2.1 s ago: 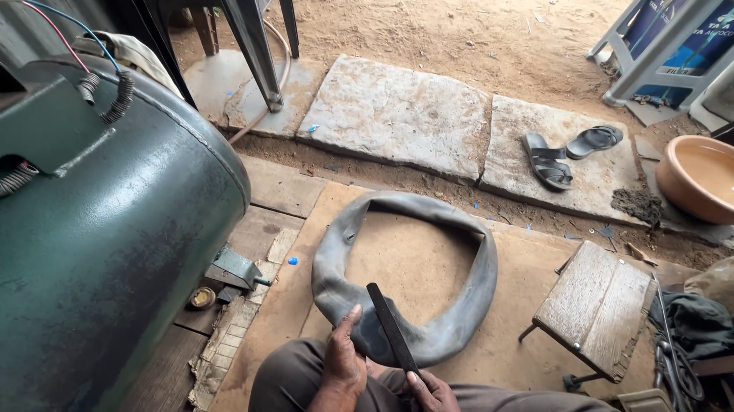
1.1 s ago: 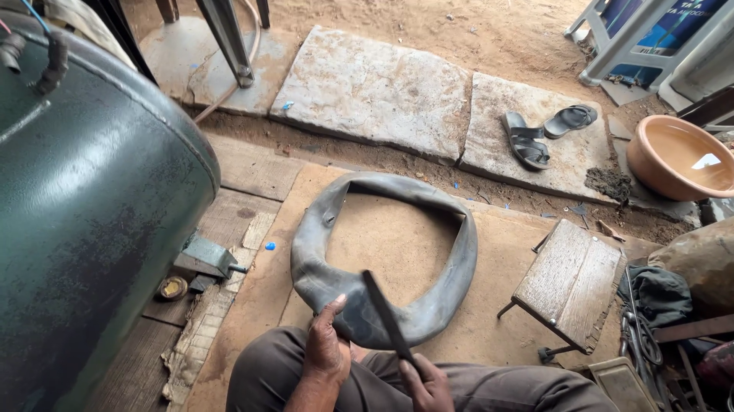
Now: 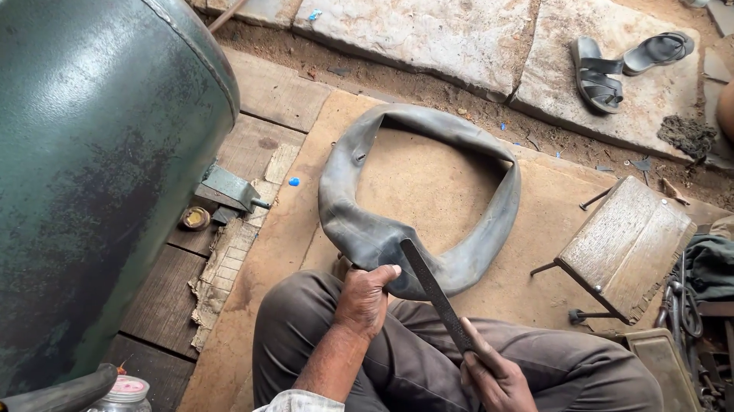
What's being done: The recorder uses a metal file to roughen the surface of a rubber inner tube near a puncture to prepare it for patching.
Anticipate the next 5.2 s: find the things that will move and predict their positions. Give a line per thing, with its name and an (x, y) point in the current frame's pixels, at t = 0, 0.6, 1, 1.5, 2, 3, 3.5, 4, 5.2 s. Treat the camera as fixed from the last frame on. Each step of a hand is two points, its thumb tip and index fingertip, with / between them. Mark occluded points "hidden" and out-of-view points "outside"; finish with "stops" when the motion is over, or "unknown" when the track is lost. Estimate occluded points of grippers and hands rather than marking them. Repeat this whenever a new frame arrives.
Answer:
metal file: (436, 296) (428, 291) (414, 228) (403, 195) (396, 202) (425, 277) (434, 298) (429, 269) (429, 285)
right hand: (466, 356)/(464, 320) (453, 347)/(449, 310) (433, 282)/(432, 252) (423, 262)/(423, 231) (418, 265)/(418, 234) (444, 332)/(444, 297) (459, 353)/(457, 317) (453, 322)/(449, 287) (456, 341)/(452, 302)

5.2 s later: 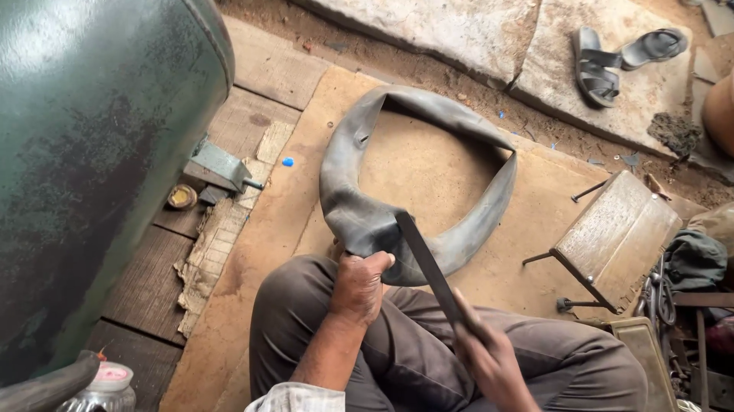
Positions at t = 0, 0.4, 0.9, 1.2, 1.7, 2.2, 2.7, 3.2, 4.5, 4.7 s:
metal file: (430, 270) (406, 182) (396, 183) (431, 276) (428, 243) (409, 209) (397, 182) (399, 205) (393, 181) (424, 267)
right hand: (455, 325)/(452, 288) (428, 255)/(430, 222) (418, 248)/(422, 215) (457, 329)/(455, 293) (454, 298)/(453, 264) (430, 268)/(431, 234) (416, 256)/(420, 221) (420, 269)/(421, 235) (412, 249)/(415, 215) (447, 321)/(446, 282)

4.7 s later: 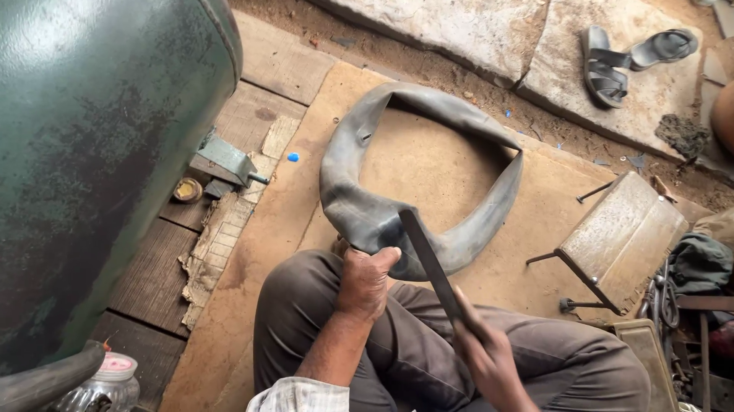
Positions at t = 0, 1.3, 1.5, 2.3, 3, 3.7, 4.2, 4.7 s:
metal file: (432, 268) (409, 253) (387, 185) (433, 263) (428, 275) (405, 228) (436, 240) (422, 242)
right hand: (455, 322)/(454, 284) (437, 312)/(436, 274) (413, 254)/(416, 218) (454, 316)/(453, 280) (446, 328)/(447, 290) (422, 289)/(426, 252) (450, 303)/(452, 267) (442, 306)/(445, 269)

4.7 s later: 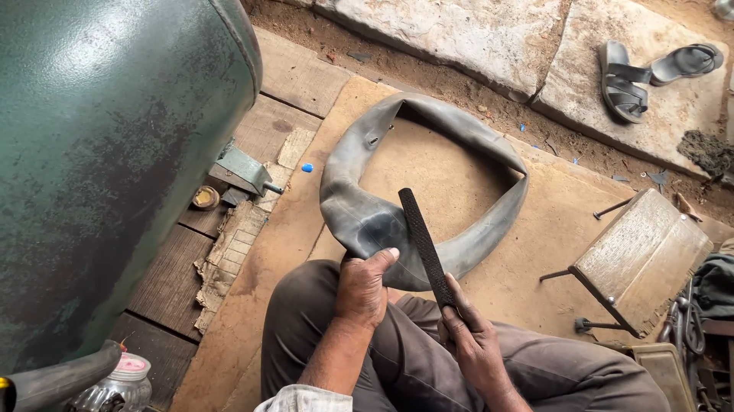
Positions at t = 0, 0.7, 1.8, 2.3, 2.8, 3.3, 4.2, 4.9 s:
metal file: (427, 251) (414, 229) (428, 269) (430, 282) (424, 251) (421, 204) (408, 234) (416, 175)
left hand: (394, 251)/(389, 229) (398, 255)/(404, 241) (400, 253)/(403, 236) (397, 251)/(395, 233) (398, 250)/(397, 233) (397, 251)/(398, 235) (394, 250)/(396, 231) (401, 252)/(405, 239)
right hand: (446, 314)/(449, 277) (433, 290)/(436, 254) (449, 329)/(451, 295) (454, 337)/(454, 303) (446, 310)/(447, 274) (437, 266)/(439, 233) (430, 292)/(432, 257) (430, 252)/(433, 223)

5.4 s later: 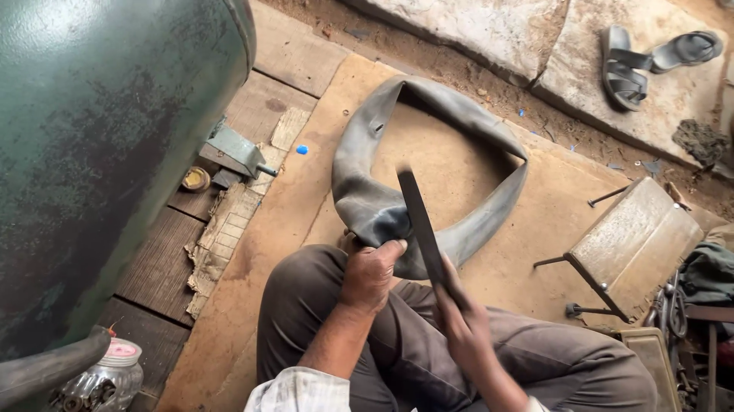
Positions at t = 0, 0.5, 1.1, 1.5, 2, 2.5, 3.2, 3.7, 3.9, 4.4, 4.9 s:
metal file: (422, 229) (439, 273) (437, 269) (411, 202) (409, 161) (406, 182) (426, 158) (417, 173) (431, 213) (418, 165) (404, 178)
right hand: (441, 292)/(443, 258) (458, 330)/(459, 295) (459, 324)/(458, 290) (437, 265)/(438, 231) (429, 241)/(434, 206) (429, 252)/(431, 219) (438, 236)/(441, 206) (432, 245)/(435, 214) (451, 274)/(452, 242) (432, 243)/(435, 211) (420, 248)/(424, 217)

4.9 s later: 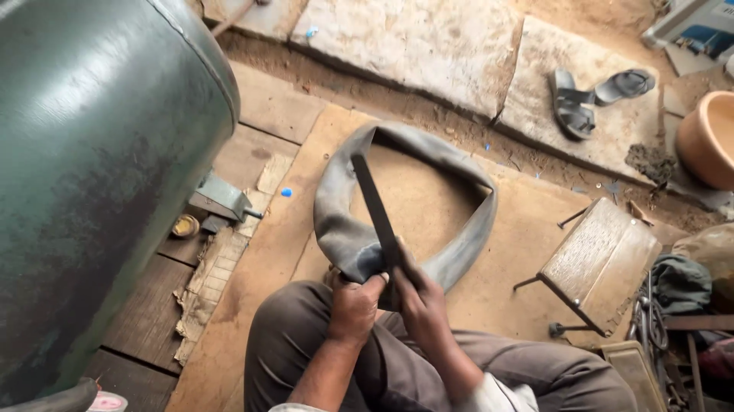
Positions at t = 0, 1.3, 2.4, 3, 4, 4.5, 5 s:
metal file: (377, 214) (403, 197) (382, 223) (388, 204) (414, 288) (421, 294) (417, 259)
right hand: (398, 279)/(399, 249) (419, 268)/(421, 239) (408, 289)/(408, 257) (407, 273)/(408, 245) (434, 342)/(434, 309) (442, 347)/(440, 313) (436, 313)/(437, 280)

